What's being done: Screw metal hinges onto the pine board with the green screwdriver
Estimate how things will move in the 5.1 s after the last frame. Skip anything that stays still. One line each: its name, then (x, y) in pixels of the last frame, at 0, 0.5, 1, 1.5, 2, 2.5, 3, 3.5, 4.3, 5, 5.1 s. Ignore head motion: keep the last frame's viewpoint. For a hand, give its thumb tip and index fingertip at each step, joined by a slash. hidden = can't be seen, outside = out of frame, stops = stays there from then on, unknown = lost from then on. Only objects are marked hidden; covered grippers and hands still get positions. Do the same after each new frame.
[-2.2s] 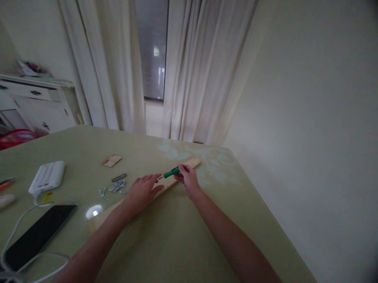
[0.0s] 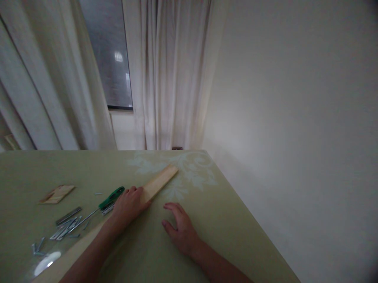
long pine board: (117, 216) (174, 235) (180, 223) (181, 220) stops
small metal butt hinge: (108, 210) (108, 210) (108, 210) (108, 210) (116, 215) (179, 220) (182, 226) (170, 228) (178, 228) (181, 232) (181, 233)
left hand: (148, 200)/(142, 195) (196, 243)/(198, 220) (190, 226)/(190, 206) (108, 212)/(110, 215) (112, 215)/(115, 215) (179, 221)/(174, 224) (181, 223)/(179, 223) (174, 234)/(178, 225) (177, 229)/(175, 212) (177, 231)/(176, 233) (178, 231)/(177, 235)
right hand: (164, 223)/(163, 207) (209, 231)/(197, 199) (208, 233)/(199, 207) (172, 235)/(164, 225) (180, 231)/(173, 221) (182, 225)/(180, 221) (183, 222)/(187, 231) (175, 248)/(166, 235) (178, 233)/(177, 236) (188, 228)/(183, 223) (183, 231)/(183, 235)

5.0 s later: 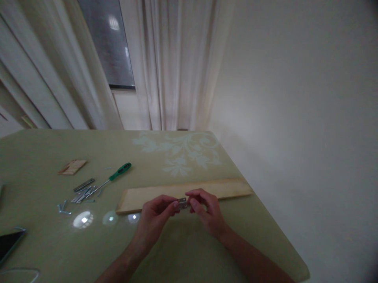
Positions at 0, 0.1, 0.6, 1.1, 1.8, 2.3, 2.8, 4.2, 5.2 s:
small metal butt hinge: (183, 203) (183, 204) (192, 196) (188, 203) (185, 204) (184, 205) (185, 204) stops
left hand: (179, 202)/(179, 204) (180, 202)/(179, 205) (181, 204)/(181, 199) (182, 213)/(185, 204) (180, 211)/(182, 202) (180, 212)/(180, 202) (180, 210)/(182, 203) (178, 206)/(181, 202) (179, 207)/(181, 200)
right hand: (190, 200)/(186, 196) (185, 203)/(185, 205) (194, 193)/(196, 200) (187, 199)/(189, 207) (190, 211)/(189, 207) (188, 211)/(186, 205) (189, 209)/(188, 202) (191, 204)/(189, 200) (191, 206)/(188, 198)

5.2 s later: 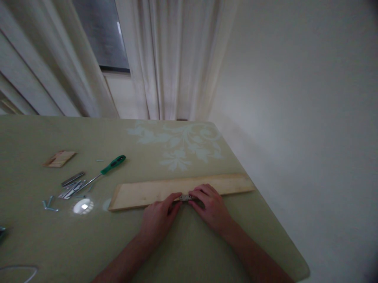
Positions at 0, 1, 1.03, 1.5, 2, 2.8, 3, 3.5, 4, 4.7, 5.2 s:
small metal butt hinge: (185, 198) (185, 198) (185, 198) (183, 199) (183, 203) (184, 206) stops
small silver screw: hidden hidden hidden hidden hidden (172, 199) (169, 205) (179, 196) (177, 195) (171, 209) (172, 209)
small silver screw: hidden hidden hidden hidden hidden hidden hidden hidden (138, 183) (166, 206) (169, 205)
left hand: (177, 203)/(180, 195) (177, 203)/(179, 195) (178, 203)/(179, 195) (129, 177)/(127, 179) (80, 196)/(82, 201) (175, 198)/(165, 195) (163, 191)/(162, 194) (94, 184)/(96, 189) (138, 186)/(137, 180) (169, 209)/(168, 201) (171, 209)/(167, 202)
right hand: (191, 202)/(188, 194) (190, 202)/(187, 195) (190, 202)/(187, 195) (189, 201)/(186, 195) (187, 202)/(185, 197) (170, 207)/(168, 202) (172, 206)/(170, 204) (180, 197)/(181, 194) (179, 200)/(182, 197) (174, 214)/(172, 209) (172, 216)/(173, 209)

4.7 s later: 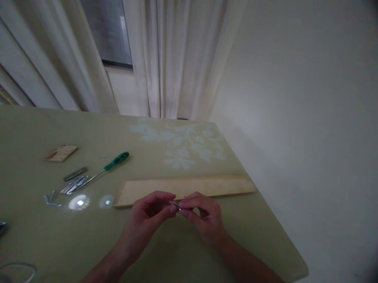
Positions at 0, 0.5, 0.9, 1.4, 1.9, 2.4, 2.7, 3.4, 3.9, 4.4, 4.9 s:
green-handled screwdriver: (104, 171) (104, 171) (104, 171) (104, 171) (103, 170) (189, 162) (192, 179) (190, 183) stops
small silver screw: (179, 207) (180, 207) (179, 208) (171, 194) (126, 170) (149, 179) (156, 180) (159, 183) (159, 184) (159, 184) hidden
small silver screw: (174, 204) (176, 203) (176, 204) (169, 196) (125, 172) (148, 180) (155, 181) hidden hidden (155, 187) hidden
left hand: (178, 207)/(175, 199) (179, 208)/(174, 201) (178, 207)/(173, 198) (169, 194)/(169, 193) (121, 165)/(120, 167) (146, 175)/(143, 174) (155, 179)/(151, 179) (156, 183)/(155, 184) (158, 186)/(155, 184) (159, 188)/(156, 180) (157, 187)/(157, 186)
right hand: (181, 212)/(181, 207) (180, 214)/(182, 208) (180, 213)/(180, 211) (165, 172)/(162, 172) (120, 167)/(115, 162) (203, 168)/(199, 163) (208, 184)/(206, 177) (207, 187)/(205, 180) stops

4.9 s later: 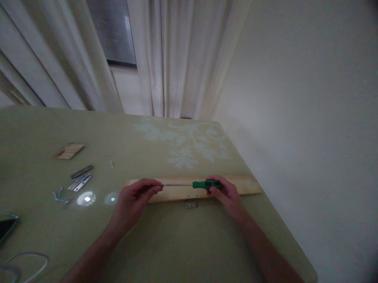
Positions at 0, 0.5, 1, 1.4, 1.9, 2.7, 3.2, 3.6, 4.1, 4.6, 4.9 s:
green-handled screwdriver: (193, 185) (193, 186) (193, 184) (196, 184) (194, 185) (196, 186) (197, 183) (191, 191) (190, 192) (208, 181) (223, 175)
small silver screw: hidden hidden hidden (163, 184) (164, 185) (166, 187) (164, 184) (161, 185) (158, 184) (180, 178) (195, 177)
small silver screw: hidden hidden hidden hidden hidden hidden hidden hidden (154, 184) (161, 188) (156, 188)
right hand: (210, 187)/(207, 179) (210, 187)/(207, 181) (212, 186)/(207, 180) (213, 185)/(208, 180) (212, 186)/(207, 180) (214, 187)/(211, 180) (216, 185)/(212, 178) (206, 200)/(203, 186) (205, 200)/(200, 191) (225, 182)/(223, 176) (240, 171)/(235, 171)

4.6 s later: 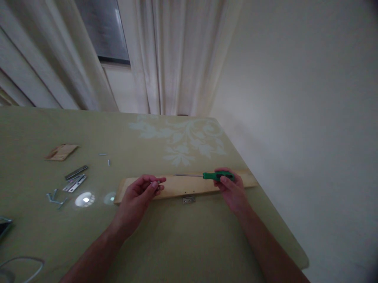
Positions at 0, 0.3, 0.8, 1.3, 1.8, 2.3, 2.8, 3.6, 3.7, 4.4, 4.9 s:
green-handled screwdriver: (204, 176) (218, 170) (218, 170) (218, 173) (223, 180) (222, 179) (223, 179) (224, 180) (224, 180) (218, 179) (217, 185)
small metal butt hinge: (189, 200) (189, 200) (190, 200) (190, 212) (190, 217) (190, 217) (190, 217) (187, 208) (186, 202) (188, 191) (190, 192)
small silver screw: (177, 175) (192, 173) (191, 174) (191, 178) (203, 198) (201, 198) (203, 195) (204, 198) (205, 198) (194, 189) (197, 192)
small silver screw: (157, 186) (152, 185) (163, 189) (173, 192) (183, 195) (156, 168) (158, 173) stops
left hand: (159, 182)/(157, 182) (154, 184)/(152, 181) (182, 210)/(187, 203) (183, 210)/(184, 205) (181, 193)/(179, 197) (159, 169)/(156, 172) (173, 199)/(175, 199) (184, 209)/(183, 210) (187, 205)/(184, 204) (187, 193)/(188, 193) (190, 194)/(189, 192)
right hand: (220, 176)/(218, 171) (236, 165)/(231, 166) (235, 165)/(230, 167) (237, 166)/(233, 167) (240, 161)/(234, 167) (240, 162)/(234, 168) (239, 162)/(234, 168) (240, 162)/(236, 167) (240, 162)/(235, 167) (234, 166)/(228, 172) (228, 174)/(228, 175)

